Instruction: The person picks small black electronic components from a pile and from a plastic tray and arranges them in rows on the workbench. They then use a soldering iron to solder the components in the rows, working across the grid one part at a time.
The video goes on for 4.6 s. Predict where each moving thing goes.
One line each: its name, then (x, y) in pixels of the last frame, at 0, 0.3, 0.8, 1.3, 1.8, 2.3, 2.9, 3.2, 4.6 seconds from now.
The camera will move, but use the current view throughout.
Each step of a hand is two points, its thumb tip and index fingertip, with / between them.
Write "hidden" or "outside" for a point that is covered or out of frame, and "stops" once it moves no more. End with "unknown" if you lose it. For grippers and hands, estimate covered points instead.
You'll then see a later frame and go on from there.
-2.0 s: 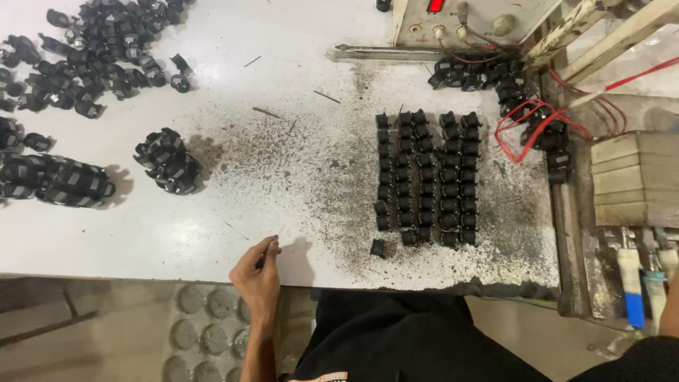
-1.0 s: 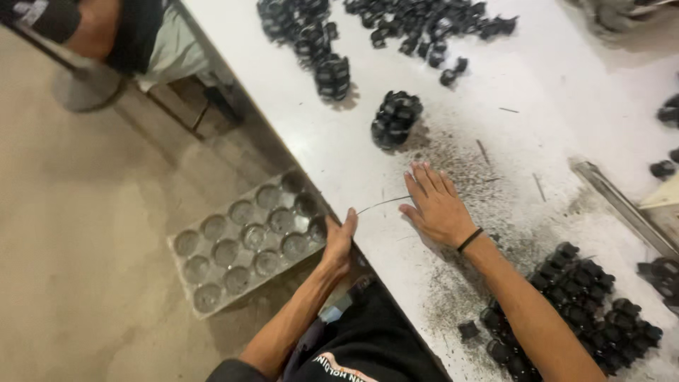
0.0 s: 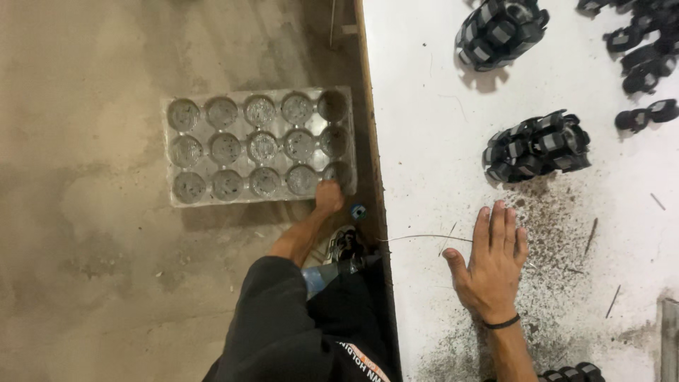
clear plastic tray: (260, 145) (217, 102) (423, 334) (416, 163) (536, 321) stops
handful of black coil components: hidden hidden hidden (596, 377) (613, 335) (623, 345) outside stops
handful of black coil components: hidden hidden hidden hidden hidden (472, 381) (666, 193) (650, 177) (670, 198)
left hand: (341, 184)/(339, 176) (216, 133)/(210, 140) outside (548, 303)/(568, 285) outside (437, 381)/outside (660, 211)/outside (664, 194)/outside (650, 207)/outside
right hand: (447, 248)/(487, 209) (458, 244)/(488, 206) (555, 352)/(547, 326) (565, 351)/(568, 328) (560, 338)/(550, 314) (561, 304)/(567, 286) outside/(551, 363) (553, 380)/(552, 358) (546, 311)/(551, 290)

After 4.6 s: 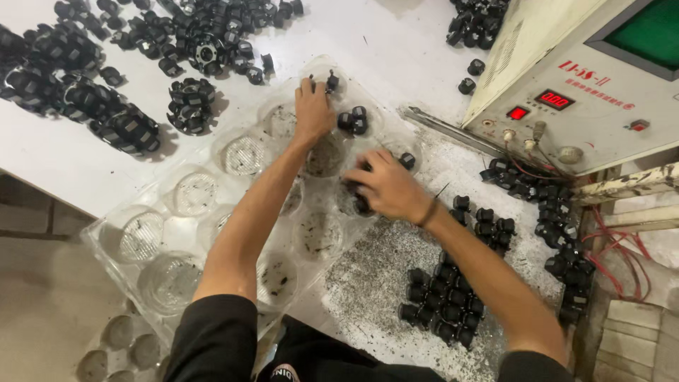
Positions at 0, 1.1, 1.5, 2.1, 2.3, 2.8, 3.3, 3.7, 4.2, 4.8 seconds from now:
handful of black coil components: (359, 191) (387, 182) stops
handful of black coil components: hidden (417, 300) (266, 163) (267, 151) (266, 151) (268, 162) stops
handful of black coil components: hidden hidden hidden hidden hidden (430, 285) (422, 278) (308, 194) stops
handful of black coil components: hidden hidden hidden hidden hidden hidden hidden hidden (477, 244) (321, 271)
left hand: (328, 95)/(326, 76) (414, 318)/(431, 292) (288, 177)/(280, 155) (291, 160)/(273, 149) (289, 160)/(269, 146) (413, 328)/(425, 319) (343, 242)/(342, 230) (282, 207)/(273, 166) (284, 218)/(279, 178) (294, 209)/(287, 169)
right hand: (366, 196)/(350, 184) (304, 142)/(289, 132) (443, 219)/(410, 221) (363, 236)/(348, 227) (385, 234)/(354, 232) (439, 303)/(428, 291) (415, 306)/(413, 282) (312, 220)/(311, 206) (483, 250)/(459, 240) (355, 272)/(329, 276)

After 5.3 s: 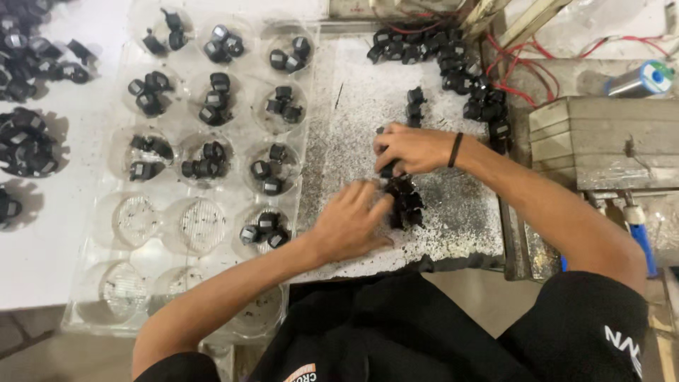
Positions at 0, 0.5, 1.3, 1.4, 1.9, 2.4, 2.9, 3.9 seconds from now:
handful of black coil components: (388, 161) (203, 205) (194, 225) (194, 225) (194, 225) (194, 225) hidden hidden
handful of black coil components: (397, 212) (393, 219) (138, 195) (141, 198) (128, 217) (128, 217) hidden hidden
handful of black coil components: hidden hidden (374, 146) (311, 214) (261, 287) (261, 287) hidden hidden
handful of black coil components: hidden hidden hidden hidden (415, 201) (430, 194) (319, 183) hidden
handful of black coil components: hidden hidden hidden (396, 157) (389, 165) (446, 147) (425, 151) (268, 238)
left hand: (384, 239)/(383, 194) (405, 238)/(412, 182) (164, 199)/(148, 190) (164, 198)/(146, 188) (205, 188)/(176, 164) (427, 220)/(428, 205) (336, 183)/(327, 175) unknown
right hand: (397, 176)/(382, 172) (246, 202)/(212, 214) (379, 154)/(359, 151) (333, 221)/(311, 227) (393, 158)/(354, 173) (433, 168)/(429, 145) (397, 162)/(406, 138) (275, 226)/(289, 217)

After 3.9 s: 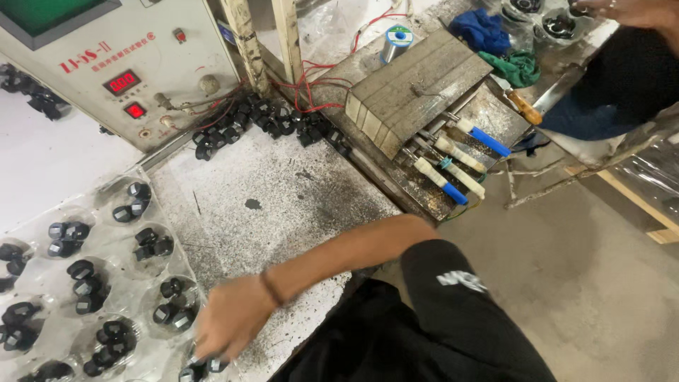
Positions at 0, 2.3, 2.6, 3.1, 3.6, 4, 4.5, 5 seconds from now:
clear plastic tray: (95, 297) (426, 110) (499, 43) outside (461, 11) (463, 19) stops
right hand: (217, 347)/(226, 327) outside outside outside (586, 9)/(606, 12) (577, 20)/(598, 18) (365, 134)/(356, 123) (291, 154)/(299, 124)

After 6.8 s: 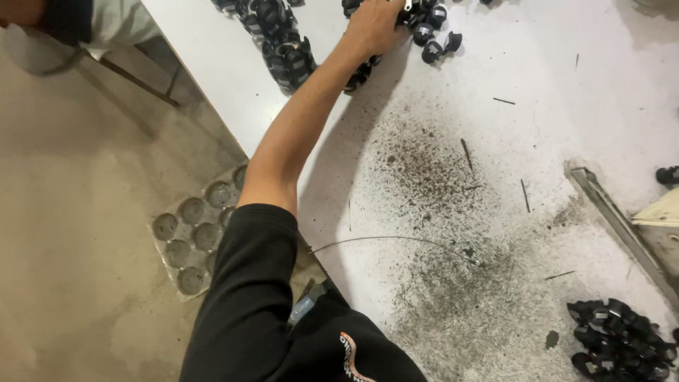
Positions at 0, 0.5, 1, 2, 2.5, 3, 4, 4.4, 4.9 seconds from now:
thin solder wire: (382, 238) (382, 238) (382, 238) (382, 238) (382, 238) (382, 238) (382, 238) (373, 224) (362, 207)
stack of round black stators: hidden (355, 63) (349, 66) (317, 36) stops
heap of small black components: hidden hidden hidden outside outside outside (550, 297) (612, 349) (614, 347)

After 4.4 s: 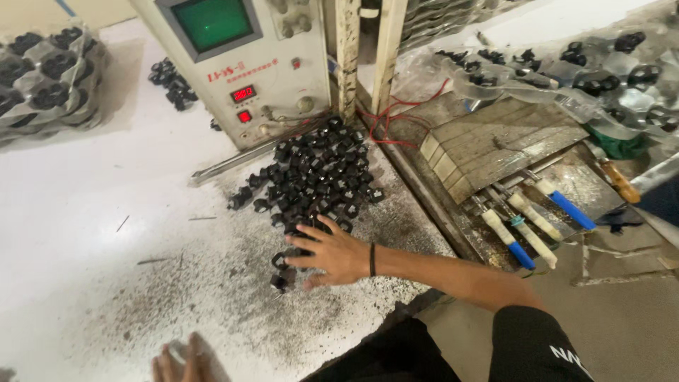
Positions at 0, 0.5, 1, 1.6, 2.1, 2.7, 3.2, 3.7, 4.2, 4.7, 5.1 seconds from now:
thin solder wire: (188, 360) (180, 367) (174, 373) (184, 339) (174, 353) outside (148, 375) (148, 361) (138, 377) stops
heap of small black components: (313, 186) (315, 183) (315, 183) (315, 183) (315, 183) (315, 183) (315, 183) (315, 183) (315, 183) (333, 164) (338, 168)
left hand: (208, 335)/(176, 319) (174, 346)/(150, 358) outside outside outside outside outside outside (249, 224)/(226, 204) (293, 203)/(284, 179) (275, 223)/(273, 207)
right hand: (301, 290)/(280, 261) (115, 362)/(43, 356) (167, 347)/(165, 339) (181, 279)/(187, 255) (169, 258)/(178, 251) (117, 352)/(125, 353) (141, 315)/(150, 303) (192, 304)/(176, 295) (280, 262)/(271, 248) (331, 221)/(322, 212) (306, 211)/(294, 203)

